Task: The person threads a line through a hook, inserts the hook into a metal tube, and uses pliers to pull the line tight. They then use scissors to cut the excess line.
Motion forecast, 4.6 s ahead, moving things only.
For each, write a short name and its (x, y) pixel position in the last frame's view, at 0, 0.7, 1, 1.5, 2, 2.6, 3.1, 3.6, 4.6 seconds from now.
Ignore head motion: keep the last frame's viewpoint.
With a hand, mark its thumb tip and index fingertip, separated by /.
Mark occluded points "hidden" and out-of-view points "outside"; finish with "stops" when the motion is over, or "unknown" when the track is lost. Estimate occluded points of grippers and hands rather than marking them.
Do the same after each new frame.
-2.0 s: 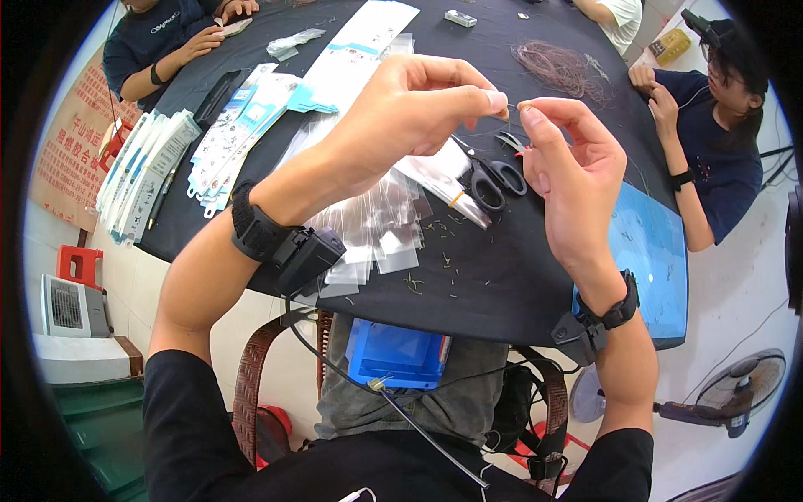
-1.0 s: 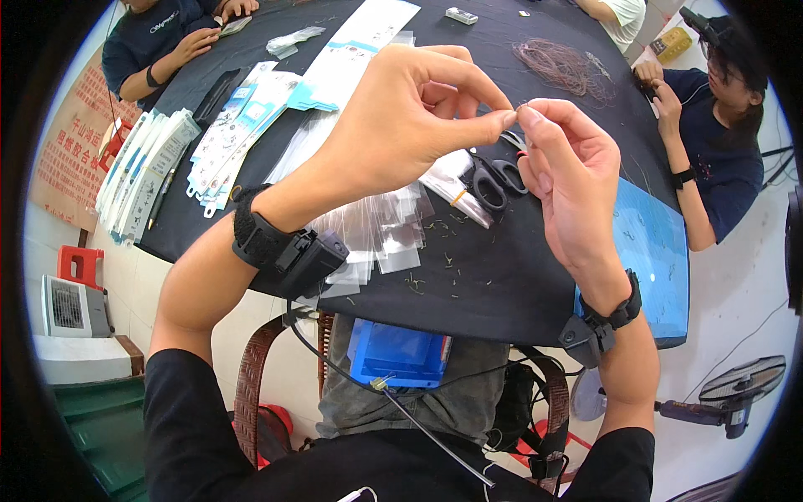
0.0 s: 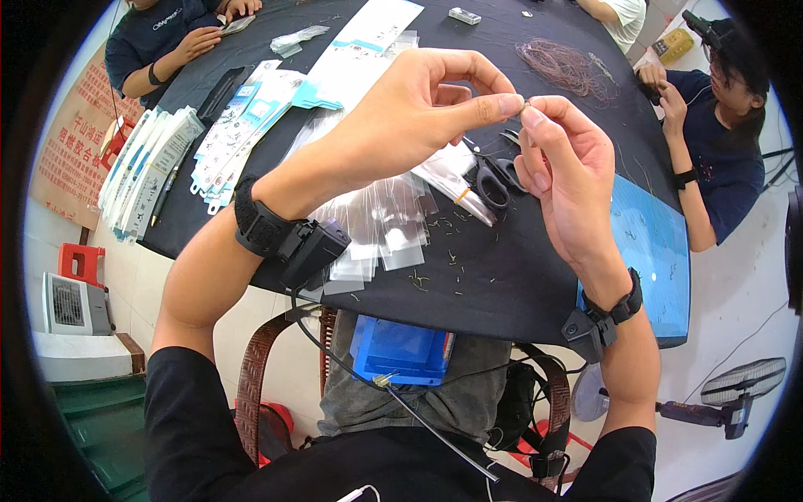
small fishing hook with line: (527, 102) (524, 104) (513, 108) (512, 117) (518, 110) (612, 36) (741, 159) (555, 463) outside
thin metal tube: (442, 433) (442, 433) (442, 433) (442, 433) (442, 433) (442, 433) (442, 433) (455, 458) outside
blue plastic bin: (401, 351) (401, 351) (401, 351) (401, 351) (401, 351) (401, 351) (401, 351) (406, 347) (426, 444)
left hand: (518, 112)/(506, 114) (519, 108)/(509, 110) (509, 96)/(503, 116) (511, 106)/(504, 118) (504, 89)/(499, 118) (566, 72)/(545, 67) (498, 345)/(543, 232) (446, 460)/(471, 445) outside
right hand: (526, 112)/(514, 113) (521, 117)/(512, 110) (516, 120)/(505, 117) (513, 124)/(502, 120) (522, 122)/(512, 116) (619, 44)/(596, 36) (744, 203)/(710, 125) (542, 470)/(556, 453) outside

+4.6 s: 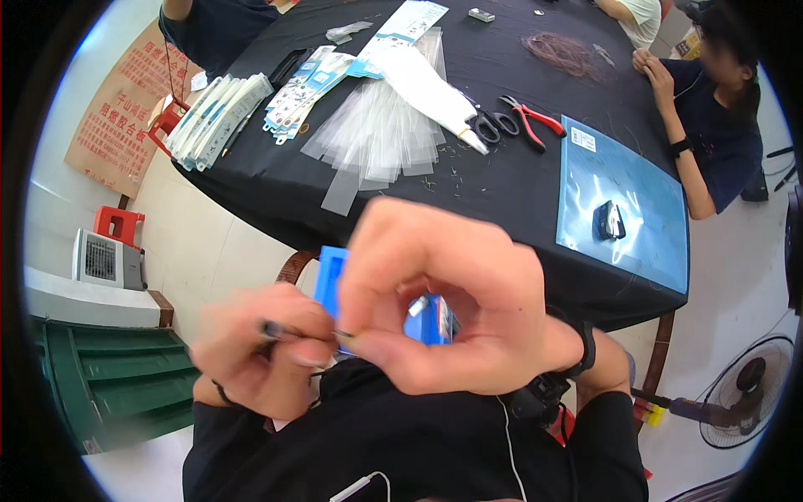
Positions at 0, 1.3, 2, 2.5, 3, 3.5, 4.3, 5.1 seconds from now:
small fishing hook with line: (344, 336) hidden outside outside outside outside stops
thin metal tube: (286, 334) outside outside outside outside outside outside outside
blue plastic bin: (420, 314) (508, 64) (504, 50) (510, 55) (514, 50) (503, 41) (494, 28) (498, 38)
left hand: (323, 345)/(319, 319) outside outside outside outside outside outside/(527, 0) outside/(519, 2)
right hand: (367, 344)/(347, 311) outside outside outside outside outside stops

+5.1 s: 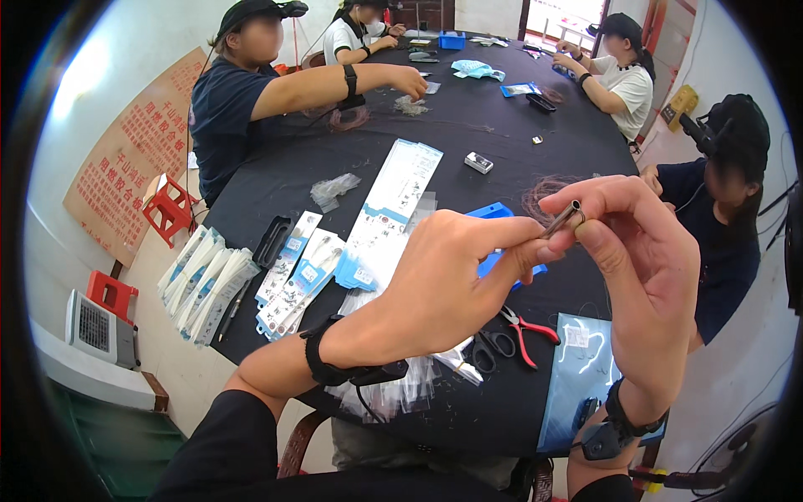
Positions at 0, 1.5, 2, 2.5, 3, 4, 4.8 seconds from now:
small fishing hook with line: (578, 217) (591, 202) (583, 200) (581, 210) (584, 208) (595, 231) (589, 233)
thin metal tube: (553, 227) (561, 238) (555, 225) (553, 225) (552, 228) (563, 247) (561, 243)
blue plastic bin: (499, 245) (494, 231) (492, 228) (491, 225) (488, 220) (479, 222) (478, 222)
left hand: (541, 248)/(534, 254) (544, 253)/(541, 260) (539, 246)/(536, 246) (539, 247)/(535, 244) (543, 253)/(535, 251) (551, 270)/(555, 248) (550, 267)/(552, 246)
right hand: (592, 212)/(579, 216) (593, 211)/(588, 204) (588, 212)/(584, 200) (581, 225)/(587, 210) (587, 207)/(582, 206) (597, 229)/(598, 237) (587, 231)/(588, 236)

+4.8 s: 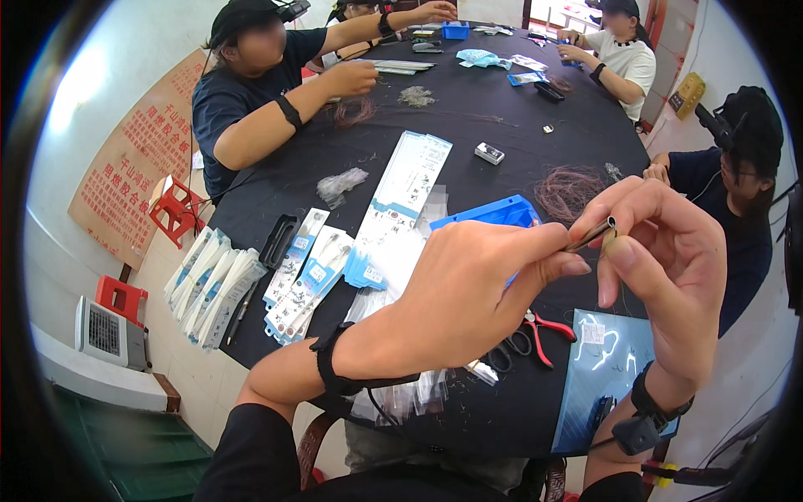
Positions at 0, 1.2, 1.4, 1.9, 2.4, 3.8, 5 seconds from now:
thin metal tube: (582, 241) (559, 195) (554, 192) (556, 200) (565, 194) (561, 183) (545, 186)
blue plastic bin: (494, 218) (525, 270) (527, 274) (530, 268) (523, 276) (504, 286) (503, 282)
left hand: (571, 267)/(572, 244) (538, 228)/(523, 238) (532, 223)/(524, 233) (533, 226)/(528, 237) (541, 225)/(528, 234) (537, 220)/(533, 221) (530, 215)/(525, 228)
right hand: (614, 231)/(613, 234) outside outside unknown

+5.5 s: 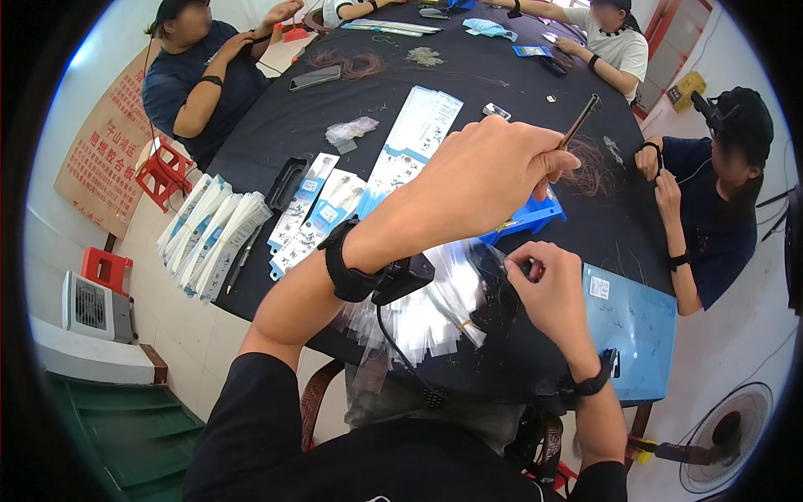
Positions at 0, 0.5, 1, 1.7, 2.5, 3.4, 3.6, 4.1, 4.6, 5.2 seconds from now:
blue plastic bin: (527, 216) (529, 216) (525, 217) (542, 208) stops
clear plastic sleeve: (492, 266) (500, 288) (615, 191) (647, 83) (624, 77) (629, 81) (630, 79) (627, 78) (626, 79) (626, 87)
left hand: (552, 155)/(549, 170) (559, 157)/(555, 170) (555, 159)/(544, 171) (564, 168)/(546, 180) (558, 167)/(543, 177) (569, 164)/(542, 184) (569, 165)/(543, 183) (568, 166)/(543, 184) (569, 165)/(539, 185) (561, 165)/(540, 178)
right hand: (512, 269)/(515, 268) (531, 308)/(523, 295) (623, 241)/(633, 217) (647, 97)/(634, 85) (618, 86)/(607, 75) (617, 83)/(608, 81) (619, 81)/(610, 84) (614, 80)/(606, 85) (615, 83)/(606, 85) (601, 105)/(602, 93)

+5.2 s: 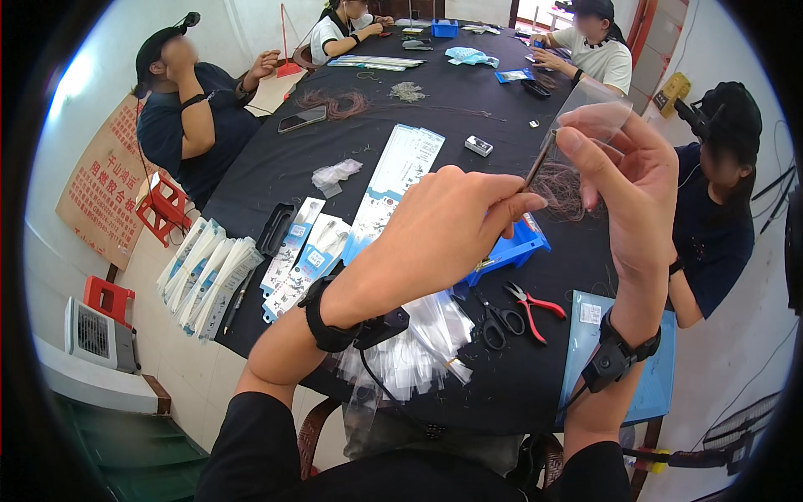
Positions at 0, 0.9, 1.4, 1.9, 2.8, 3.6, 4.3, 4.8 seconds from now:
thin metal tube: (531, 176) (516, 182) (520, 186) (520, 195) (513, 201) (514, 195) (514, 196) (525, 203)
clear plastic sleeve: (590, 113) (553, 102) (558, 112) (576, 105) (551, 138) (523, 184) (524, 177) (581, 128)
left hand: (530, 203)/(511, 216) (523, 235)/(500, 221) (526, 243)/(530, 180) (528, 260)/(527, 203) (534, 187)/(519, 158) (518, 212)/(507, 197) (519, 210)/(505, 189) (532, 216)/(529, 150)
right hand: (562, 138)/(565, 123) (514, 199)/(526, 183) (518, 201)/(522, 178) (523, 190)/(532, 186) (507, 236)/(504, 224) (561, 148)/(547, 131) (560, 133)/(554, 124) (715, 140)/(710, 108)

